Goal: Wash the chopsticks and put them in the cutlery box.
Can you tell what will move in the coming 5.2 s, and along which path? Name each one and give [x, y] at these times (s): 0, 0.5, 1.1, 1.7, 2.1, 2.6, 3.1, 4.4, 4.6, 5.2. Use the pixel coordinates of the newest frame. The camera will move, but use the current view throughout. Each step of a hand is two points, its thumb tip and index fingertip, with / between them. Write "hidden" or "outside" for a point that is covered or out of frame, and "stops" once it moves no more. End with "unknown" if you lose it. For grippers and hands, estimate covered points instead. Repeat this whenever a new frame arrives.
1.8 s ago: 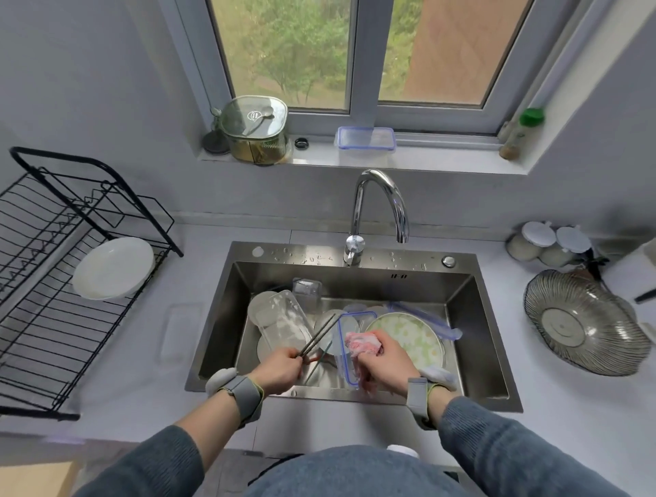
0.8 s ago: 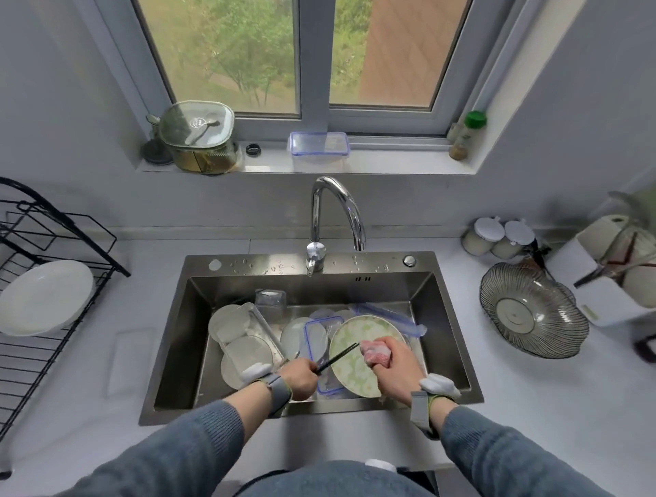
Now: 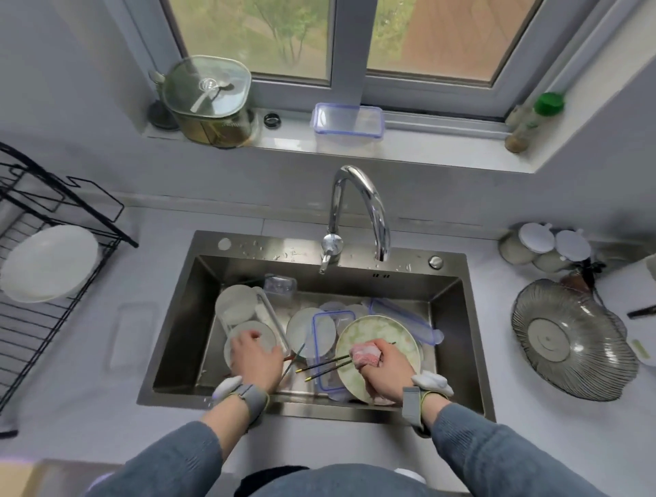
pink dishcloth: [366, 356] [357, 369] [360, 373] [353, 372] [343, 362] [333, 374] [336, 367] [376, 356] [379, 354] [377, 343]
clear plastic food container: [256, 320] [259, 324] [259, 336] [258, 342] [268, 338] [300, 339] [308, 340] [312, 337] stops
left hand: [275, 349]/[255, 340] [256, 366]/[247, 367] [236, 372]/[237, 364] [226, 366]/[230, 368] [230, 350]/[226, 351] [266, 338]/[269, 336] [290, 336]/[292, 331] [296, 323]/[294, 309] [300, 325]/[296, 307] [324, 334]/[307, 294]
right hand: [362, 364]/[360, 355] [354, 377]/[354, 369] [358, 385]/[356, 371] [348, 382]/[350, 371] [336, 378]/[340, 366] [310, 386]/[319, 392] [323, 377]/[322, 375] [369, 347]/[376, 351] [371, 344]/[379, 346] [367, 331]/[375, 336]

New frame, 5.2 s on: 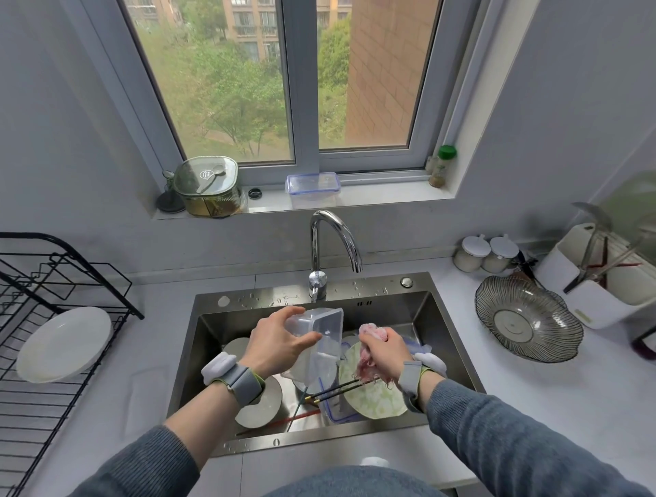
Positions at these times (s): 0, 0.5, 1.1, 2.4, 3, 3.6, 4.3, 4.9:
pink dishcloth: [370, 343] [365, 342] [361, 342] [342, 331] [333, 338] [347, 317] [362, 324] [341, 341]
clear plastic food container: [318, 346] [322, 316] [323, 315] [331, 356] [343, 338] [340, 341] [346, 350] [354, 336]
left hand: [325, 332]/[305, 308] [336, 330]/[314, 295] [338, 334]/[319, 294] [331, 323]/[321, 312] [329, 314]/[324, 308] [326, 310]/[322, 303] [343, 327]/[338, 316] [332, 308]/[331, 308]
right hand: [360, 335]/[367, 339] [359, 333]/[363, 335] [356, 335]/[360, 335] [340, 336]/[334, 325] [317, 344]/[315, 345] [339, 323]/[331, 313] [367, 332]/[365, 320] [340, 349]/[323, 338]

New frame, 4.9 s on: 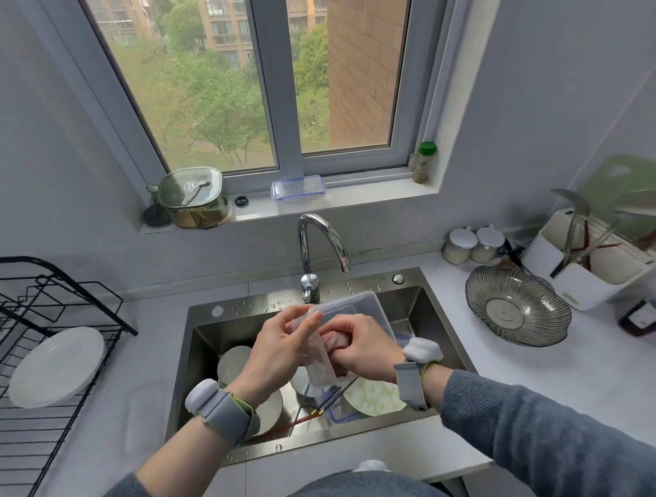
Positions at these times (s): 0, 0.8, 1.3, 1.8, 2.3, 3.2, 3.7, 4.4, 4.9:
pink dishcloth: [334, 341] [332, 329] [362, 327] [394, 311] [402, 311] [379, 288] [344, 289] [351, 281] [378, 273]
clear plastic food container: [345, 335] [346, 337] [332, 335] [331, 303] [347, 304] [330, 327] [320, 314] [330, 327] [334, 319]
left hand: [322, 309]/[321, 309] [325, 311]/[327, 310] [304, 310]/[309, 305] [267, 282]/[285, 289] [324, 326]/[324, 306] [301, 282]/[323, 299] [285, 274]/[315, 284] [313, 279]/[318, 306] [322, 274]/[339, 298]
right hand: [334, 349]/[316, 339] [312, 338]/[305, 326] [364, 333]/[355, 322] [397, 269]/[388, 274] [396, 265]/[385, 280] [368, 286]/[368, 284] [347, 305]/[337, 276] [350, 292]/[340, 275] [375, 281]/[364, 270]

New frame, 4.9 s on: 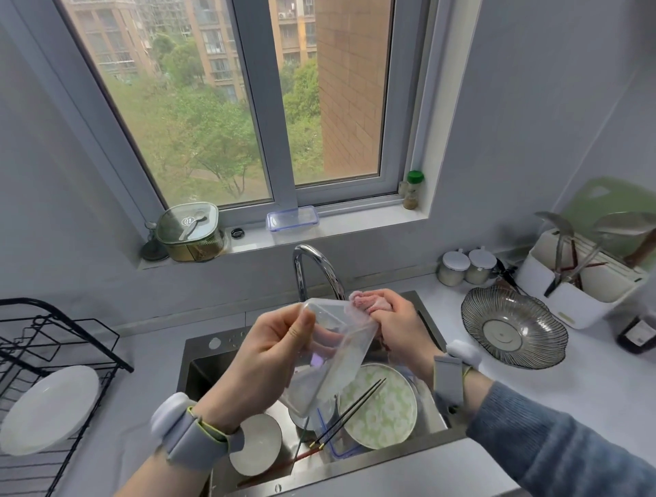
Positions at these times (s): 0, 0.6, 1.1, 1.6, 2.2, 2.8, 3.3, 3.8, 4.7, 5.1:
pink dishcloth: [370, 303] [367, 306] [392, 349] [389, 329] [338, 328] [377, 342] [360, 295] [343, 348] [350, 340] [345, 389]
clear plastic food container: [328, 354] [348, 369] [344, 376] [324, 347] [326, 361] [320, 357] [310, 341] [294, 309] [333, 369] [332, 395]
left hand: [312, 311]/[331, 333] [362, 356]/[351, 376] [371, 388]/[332, 371] [285, 377]/[291, 339] [296, 351]/[298, 314] [269, 341]/[272, 314] [264, 365]/[275, 336] [266, 330]/[271, 332] [299, 342]/[316, 339] [294, 351]/[308, 355]
right hand: [368, 311]/[356, 301] [368, 315]/[354, 304] [376, 337]/[374, 337] [384, 319]/[379, 316] [333, 335]/[323, 325] [372, 335]/[361, 333] [365, 290]/[350, 279] [343, 332]/[334, 323] [345, 343]/[333, 336] [346, 408]/[347, 383]

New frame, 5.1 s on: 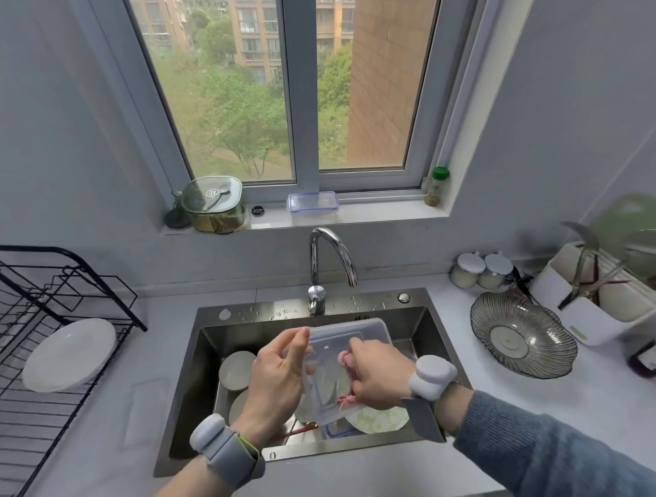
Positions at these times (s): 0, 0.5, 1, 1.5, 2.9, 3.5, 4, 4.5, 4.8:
pink dishcloth: [348, 369] [335, 372] [309, 384] [344, 378] [420, 437] [440, 399] [426, 384] [418, 349] [409, 373]
clear plastic food container: [338, 369] [332, 375] [336, 365] [326, 381] [302, 457] stops
clear lid with blue rim: hidden hidden [401, 357] [401, 357] [401, 357] [401, 357] [394, 338] [384, 320] [357, 336]
left hand: [305, 324]/[318, 331] [299, 337]/[310, 343] [295, 343]/[306, 348] [299, 342]/[305, 345] [263, 417]/[273, 426] [334, 345]/[331, 355] [350, 348]/[347, 355] [345, 332]/[345, 344] [327, 326]/[337, 349]
right hand: [348, 386]/[351, 363] [343, 360]/[328, 348] [305, 394]/[287, 384] [341, 385]/[348, 372] [399, 410]/[403, 416] [425, 375]/[427, 377] [415, 373]/[405, 372] [407, 338]/[400, 337] [395, 361]/[381, 356]

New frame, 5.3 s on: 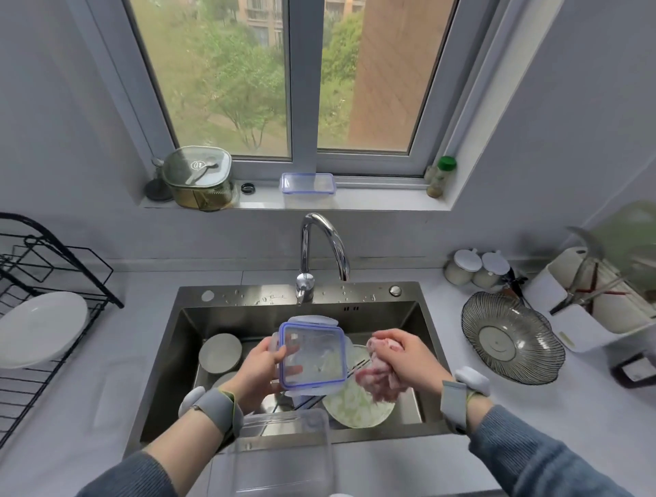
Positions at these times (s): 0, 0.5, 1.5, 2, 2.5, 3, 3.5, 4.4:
pink dishcloth: [381, 372] [341, 337] [305, 354] [358, 347] [377, 346] [376, 343] [339, 326] [307, 343]
clear lid with blue rim: [313, 356] [318, 350] [334, 355] [313, 350] [317, 344] [309, 359] [319, 357] [318, 352]
left hand: [283, 348]/[293, 340] [293, 337]/[303, 335] [296, 344]/[307, 342] [275, 337]/[289, 330] [282, 341]/[288, 334] [281, 387]/[302, 356] [308, 343]/[323, 341] [291, 330]/[312, 333]
right hand: [373, 342]/[371, 338] [328, 342]/[333, 329] [295, 360]/[293, 342] [349, 347]/[352, 345] [358, 347]/[362, 343] [369, 355]/[365, 341] [324, 339]/[325, 323] [322, 360]/[300, 326]

